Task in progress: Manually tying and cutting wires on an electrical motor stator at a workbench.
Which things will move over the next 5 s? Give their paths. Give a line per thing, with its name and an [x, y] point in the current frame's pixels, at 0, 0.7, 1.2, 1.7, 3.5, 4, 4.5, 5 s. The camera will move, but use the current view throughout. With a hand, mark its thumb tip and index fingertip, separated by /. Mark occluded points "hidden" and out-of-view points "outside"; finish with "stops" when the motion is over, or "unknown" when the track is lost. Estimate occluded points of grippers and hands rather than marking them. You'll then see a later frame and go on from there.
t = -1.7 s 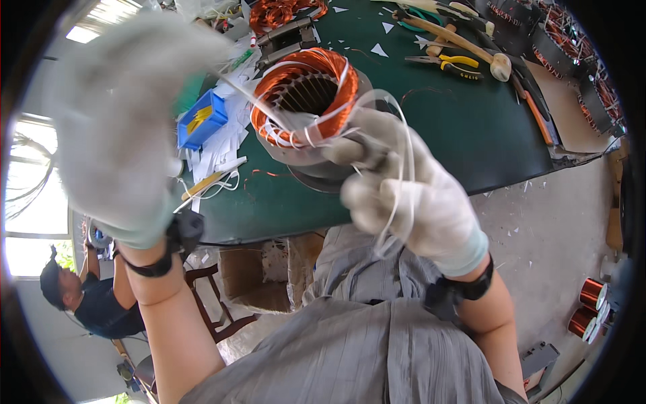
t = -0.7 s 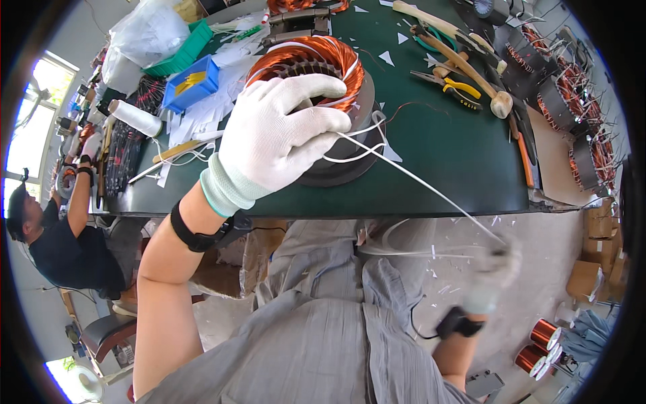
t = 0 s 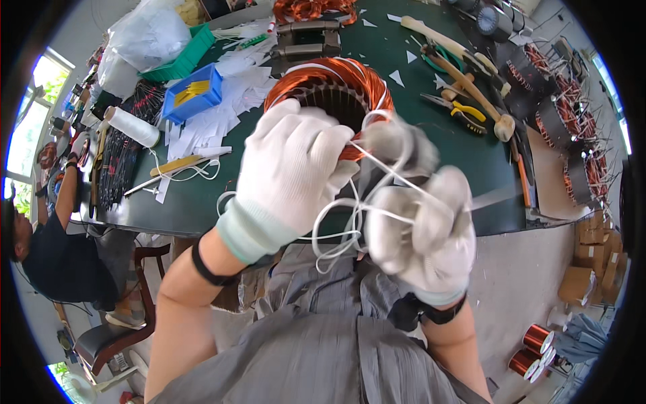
stator with copper windings: [329, 113] [337, 125] [339, 128] [338, 133] [353, 133] [353, 126] [340, 118] [341, 119]
white lacing cord: [368, 197] [381, 231] [333, 213] [406, 200] [341, 214] [426, 225] [386, 199] [375, 195]
metal lacing needle: [490, 198] [387, 215] [350, 221] hidden hidden hidden hidden [438, 181]
left hand: [338, 175]/[345, 146] [343, 163]/[327, 151] [341, 161]/[327, 148] [321, 158]/[304, 141] [350, 173]/[367, 164] [340, 169]/[359, 162] [331, 197]/[347, 177] [352, 168]/[341, 149]
right hand: [466, 233]/[408, 237] [522, 291]/[518, 280] [356, 247]/[340, 247] [525, 271]/[530, 256] [500, 292]/[501, 275] [530, 299]/[530, 292] [425, 251]/[391, 253] [401, 207]/[379, 202]

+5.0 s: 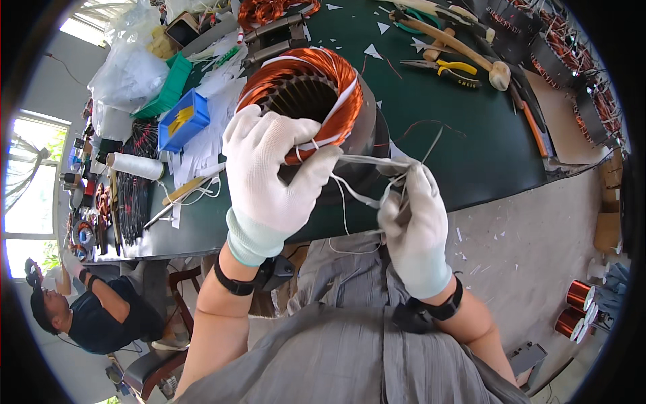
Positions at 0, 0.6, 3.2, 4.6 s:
white lacing cord: [368, 177] [423, 192] [406, 210] [385, 191]
metal lacing needle: [432, 146] [532, 219] hidden [388, 232]
left hand: [332, 155]/[314, 140] [304, 151]/[296, 137] [319, 184]/[327, 167] [335, 150]/[315, 139]
right hand: [397, 183]/[374, 183] [526, 235]/[518, 223] [566, 243]/[560, 230] [357, 280]/[329, 271]

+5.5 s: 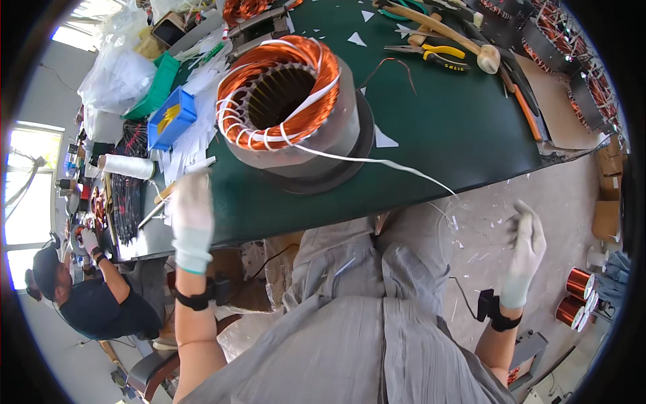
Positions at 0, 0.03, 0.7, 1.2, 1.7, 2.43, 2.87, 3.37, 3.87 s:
white lacing cord: [399, 167] [401, 168] [309, 151] [410, 155] [371, 190] [316, 182] [292, 157] [321, 208] [402, 181]
metal lacing needle: hidden hidden [323, 147] hidden hidden [335, 184] hidden hidden hidden
left hand: [213, 184]/[217, 173] [187, 178]/[192, 165] [269, 104]/[280, 88] [310, 132]/[320, 121] [301, 138]/[315, 133] [347, 272]/[366, 257] [295, 155]/[283, 128] [298, 144]/[280, 132] [278, 150]/[263, 131]
right hand: [522, 216]/[507, 203] [515, 211]/[501, 197] [324, 163]/[330, 162] [515, 249]/[514, 222] [552, 262]/[551, 245] [367, 187]/[354, 176] [303, 218]/[304, 222] [372, 252]/[362, 267] [557, 234]/[555, 224]

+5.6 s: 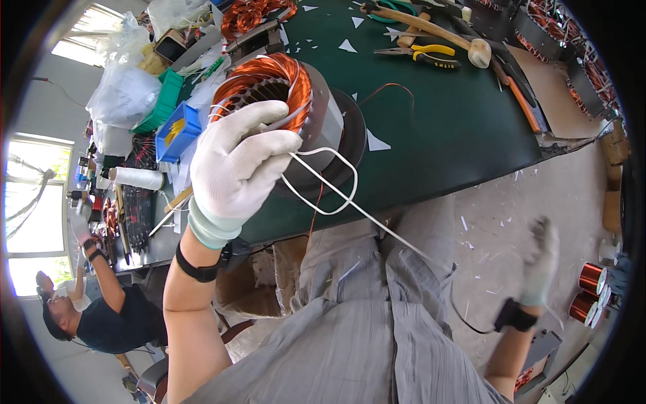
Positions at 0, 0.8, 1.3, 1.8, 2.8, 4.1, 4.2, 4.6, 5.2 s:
stator with copper windings: [275, 113] [256, 115] [262, 112] [267, 113] [277, 114] [267, 114] [262, 112] [254, 114] [261, 113]
white lacing cord: [353, 205] [311, 153] [298, 172] [349, 164] [353, 158] [333, 174] [391, 151] [312, 155] [330, 183]
metal lacing needle: hidden [364, 128] [416, 151] [465, 178] [296, 157] [378, 205] [492, 105] [448, 111] [385, 124]
left hand: [287, 155]/[290, 142] [304, 223]/[309, 207] [294, 150]/[275, 135] [294, 148]/[272, 138] [258, 110]/[269, 107] [286, 154]/[295, 140] [286, 150]/[296, 137] [302, 212]/[310, 190] [295, 141]/[277, 132]
right hand: [545, 239]/[540, 227] [349, 169]/[344, 201] [293, 210]/[300, 216] [444, 197]/[423, 197] [305, 172]/[290, 190] [424, 163]/[403, 175] [480, 134]/[456, 136] [331, 182]/[325, 203] [350, 170]/[335, 176]

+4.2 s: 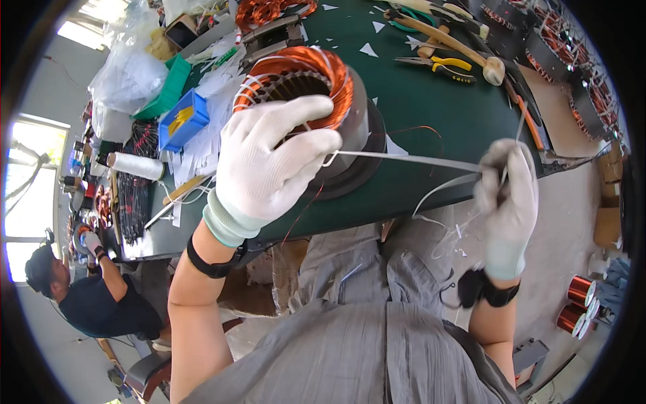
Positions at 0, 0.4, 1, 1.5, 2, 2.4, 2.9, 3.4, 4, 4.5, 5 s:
stator with copper windings: [301, 106] [292, 107] [297, 107] [309, 108] [309, 113] [309, 107] [313, 118] [307, 109] [299, 100] [305, 103] [302, 108]
white lacing cord: [419, 162] [353, 161] [355, 189] [395, 188] [375, 181] [314, 153] [391, 185] [380, 212] [316, 144] [360, 145] [408, 179]
metal lacing needle: [519, 131] [481, 131] [418, 135] [479, 190] [405, 172] [329, 158] hidden hidden [409, 136] hidden hidden
left hand: [316, 151]/[334, 139] [329, 220]/[345, 198] [326, 142]/[306, 130] [312, 139]/[293, 125] [302, 140]/[295, 114] [289, 93]/[302, 79] [322, 151]/[336, 130] [316, 143]/[332, 131] [316, 147]/[305, 132] [322, 138]/[309, 129] [292, 146]/[285, 127]
right hand: [505, 155]/[483, 154] [385, 195]/[372, 215] [378, 177]/[360, 182] [478, 221]/[455, 214] [481, 210]/[458, 202] [333, 165]/[319, 184] [461, 249]/[455, 215] [539, 268]/[547, 249] [378, 187]/[347, 205] [402, 178]/[380, 175] [487, 215]/[479, 202]

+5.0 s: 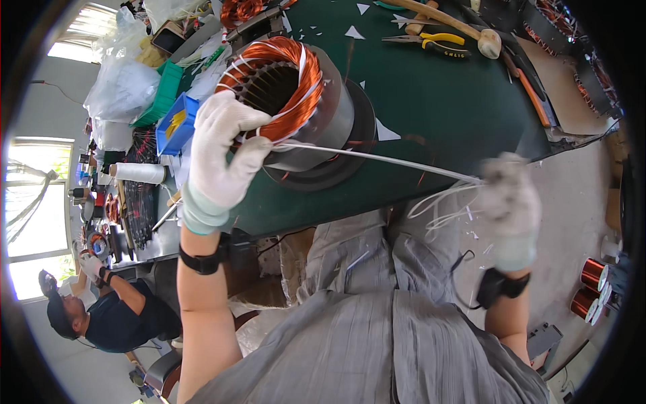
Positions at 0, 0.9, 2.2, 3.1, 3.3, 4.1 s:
stator with copper windings: [283, 101] [284, 100] [284, 100] [273, 111] [289, 98] [293, 99]
white lacing cord: [404, 164] [335, 154] [338, 161] [363, 184] [430, 204] [418, 141]
left hand: [275, 141]/[267, 122] [174, 122]/[182, 106] [357, 229]/[378, 217] [291, 138]/[269, 134] [285, 136]/[270, 119] [279, 146]/[267, 122]
right hand: [490, 199]/[481, 185] [388, 198]/[359, 198] [438, 185]/[429, 170] [542, 221]/[540, 198] [594, 321]/[603, 311] [558, 232]/[555, 221]

